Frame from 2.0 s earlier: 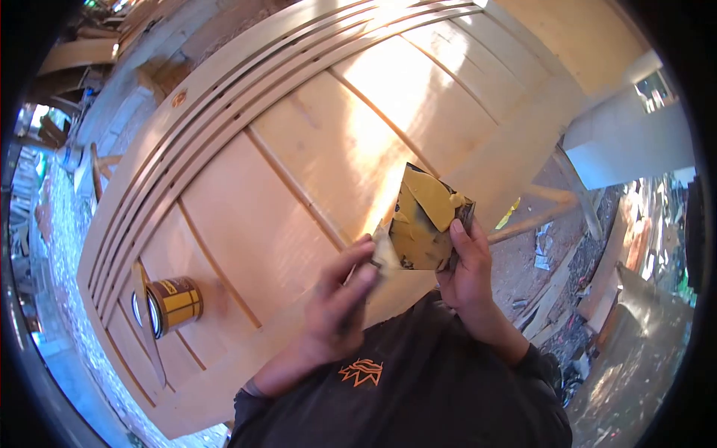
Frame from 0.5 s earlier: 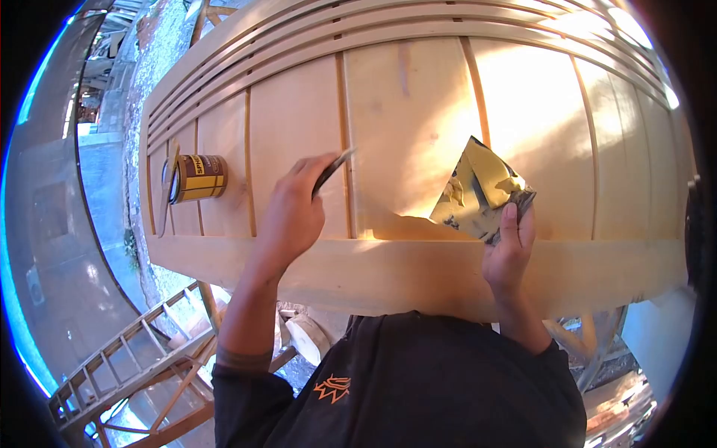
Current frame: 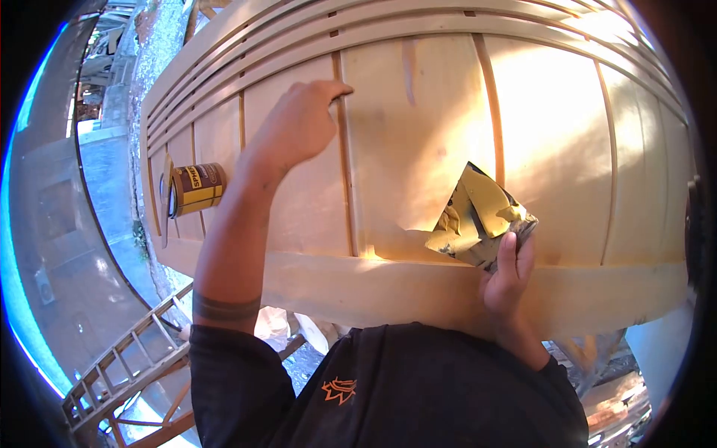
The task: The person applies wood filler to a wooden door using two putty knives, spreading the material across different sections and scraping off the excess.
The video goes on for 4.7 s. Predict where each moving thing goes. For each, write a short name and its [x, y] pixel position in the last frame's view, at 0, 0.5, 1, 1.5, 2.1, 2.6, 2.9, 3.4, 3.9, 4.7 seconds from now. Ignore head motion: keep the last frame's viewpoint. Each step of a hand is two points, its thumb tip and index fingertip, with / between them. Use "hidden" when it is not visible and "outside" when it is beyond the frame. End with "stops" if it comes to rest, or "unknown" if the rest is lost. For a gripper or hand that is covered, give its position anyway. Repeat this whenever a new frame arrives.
dark metal putty scraper: [335, 99] [348, 47] [352, 60] [358, 182] [334, 146] [347, 46] [350, 82] [354, 232] [285, 189] [375, 280]
putty scraper loaded with yellow filler: [478, 220] [484, 218] [482, 218] [484, 218] [480, 220] [477, 217] [476, 216] [484, 215] [466, 222] [442, 246]
left hand: [315, 111]/[346, 91] [319, 47]/[340, 40] [339, 69]/[346, 57] [347, 200]/[365, 163] [298, 165]/[332, 129] [317, 50]/[346, 40] [318, 83]/[350, 71] [343, 249]/[365, 227] [283, 206]/[285, 184] [373, 295]/[379, 284]
right hand: [512, 233]/[505, 210] [515, 235]/[508, 217] [511, 238]/[505, 212] [518, 235]/[516, 209] [511, 238]/[508, 210] [510, 231]/[507, 205] [510, 229]/[505, 203] [520, 236]/[517, 203] [501, 231]/[492, 212] [480, 251]/[466, 225]

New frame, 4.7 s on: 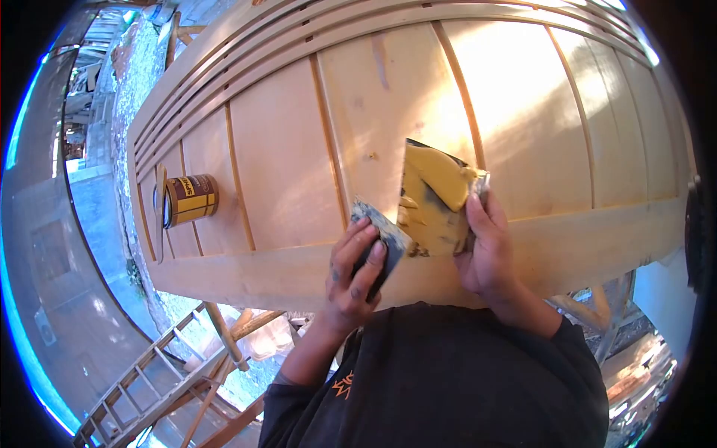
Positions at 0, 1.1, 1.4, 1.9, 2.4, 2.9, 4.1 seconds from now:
dark metal putty scraper: [379, 244] [355, 209] [397, 254] [349, 290] [309, 281] [351, 283] [219, 258]
putty scraper loaded with yellow filler: [438, 199] [475, 205] [462, 210] [452, 222] [440, 229] [428, 231] [446, 263]
left hand: [378, 265]/[383, 241] [342, 233]/[364, 191] [381, 268]/[396, 249] [368, 304]/[368, 296] [317, 305]/[279, 272] [345, 296]/[352, 287] [210, 252]/[207, 248]
right hand: [475, 196]/[456, 177] [509, 205]/[492, 185] [500, 207]/[478, 185] [491, 214]/[471, 191] [479, 219]/[456, 198] [469, 222]/[447, 198] [452, 255]/[461, 233]

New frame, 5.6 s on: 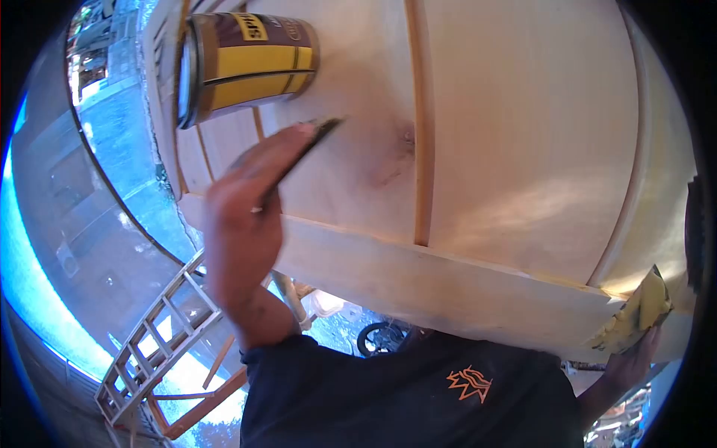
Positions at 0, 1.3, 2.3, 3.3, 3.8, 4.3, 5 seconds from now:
dark metal putty scraper: [299, 157] [467, 293] [480, 287] [458, 219] [516, 242] [539, 280] [452, 272]
putty scraper loaded with yellow filler: [636, 314] [640, 265] [637, 255] [633, 242] [641, 270] [623, 271] [638, 222]
left hand: [271, 174]/[304, 129] [446, 317]/[496, 289] [462, 292]/[499, 271] [461, 272]/[483, 249] [489, 274]/[543, 272] [509, 335]/[558, 310] [444, 297]/[483, 275]
right hand: [649, 340]/[654, 313] [661, 294]/[663, 252] [663, 283]/[668, 253] [660, 274]/[659, 230] [672, 281]/[664, 238] [645, 294]/[644, 250] [660, 268]/[668, 228]

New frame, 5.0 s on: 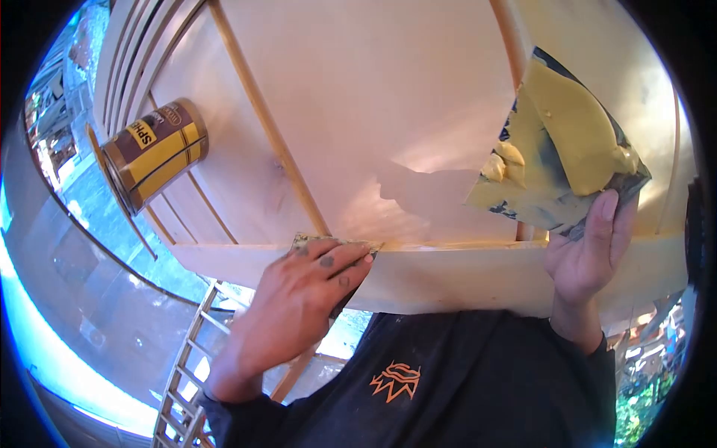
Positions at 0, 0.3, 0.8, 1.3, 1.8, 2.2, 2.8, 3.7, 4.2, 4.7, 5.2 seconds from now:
dark metal putty scraper: [336, 267] [344, 273] [349, 218] [292, 241] [310, 258] [312, 276] [297, 229] [303, 240] [337, 222] [285, 219] [271, 231]
putty scraper loaded with yellow filler: [558, 151] [566, 155] [570, 145] [566, 153] [568, 157] [578, 153] [580, 162] [595, 173] [580, 147] [590, 153] [605, 169]
left hand: [337, 289]/[368, 262] [320, 282]/[363, 260] [366, 286]/[385, 259] [302, 288]/[329, 253] [314, 292]/[342, 259] [301, 277]/[340, 253] [316, 287]/[332, 258] [316, 290]/[333, 252] [354, 281]/[366, 258] [292, 281]/[291, 270] [269, 273]/[285, 237]
right hand: [611, 201]/[611, 144] [615, 209]/[619, 163] [624, 198]/[619, 146] [616, 201]/[617, 148] [600, 216]/[622, 176] [591, 202]/[627, 178] [594, 209]/[628, 180] [636, 204]/[628, 155] [627, 202]/[627, 160] [630, 198]/[621, 156] [632, 209]/[632, 167]

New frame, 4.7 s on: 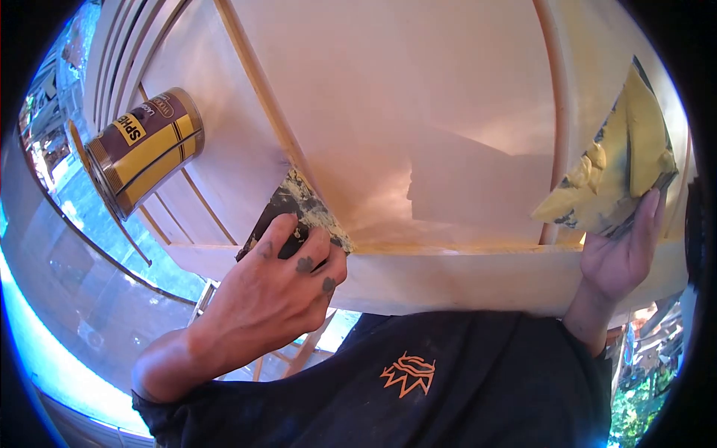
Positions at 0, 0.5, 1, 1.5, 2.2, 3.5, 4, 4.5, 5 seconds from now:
dark metal putty scraper: [295, 222] [280, 237] [288, 258] [310, 258] [291, 207] [231, 262] [261, 289] [265, 289] [372, 394]
putty scraper loaded with yellow filler: [614, 159] [626, 176] [617, 176] [610, 185] [609, 163] [628, 186] [658, 209] [551, 185] [580, 397]
left hand: [304, 292]/[302, 279] [279, 284]/[298, 245] [298, 302]/[316, 262] [331, 300]/[358, 263] [334, 289]/[353, 252] [236, 288]/[222, 249] [253, 297]/[243, 275] [270, 311]/[245, 279] [380, 376]/[391, 432]
right hand: [650, 207]/[642, 164] [651, 217]/[651, 175] [619, 213]/[650, 184] [625, 214]/[650, 181] [624, 220]/[644, 188] [653, 215]/[649, 179] [676, 213]/[666, 160] [616, 211]/[598, 131] [608, 417]/[637, 373]

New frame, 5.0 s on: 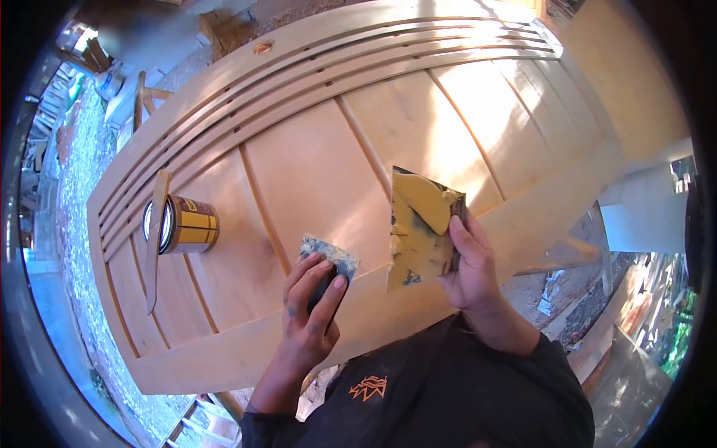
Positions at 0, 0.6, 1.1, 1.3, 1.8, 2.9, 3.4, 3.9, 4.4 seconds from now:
dark metal putty scraper: [327, 271] [415, 259] [515, 271] [458, 266] [435, 320] [429, 366] [392, 311] [362, 280] [317, 241]
putty scraper loaded with yellow filler: [425, 226] [502, 221] [529, 233] [520, 221] [510, 251] [486, 266] [450, 277] [441, 260] [415, 258]
left hand: [334, 297]/[342, 278] [413, 289]/[441, 267] [501, 296]/[542, 290] [457, 294]/[469, 269] [434, 334]/[427, 315] [422, 399]/[380, 350] [388, 327]/[405, 305] [370, 295]/[381, 283] [305, 250]/[314, 251]
right hand: [456, 218]/[434, 195] [526, 214]/[504, 194] [550, 215]/[529, 201] [543, 207]/[524, 200] [535, 226]/[513, 221] [502, 262]/[481, 240] [478, 238]/[448, 242] [479, 230]/[443, 222] [452, 246]/[419, 236]

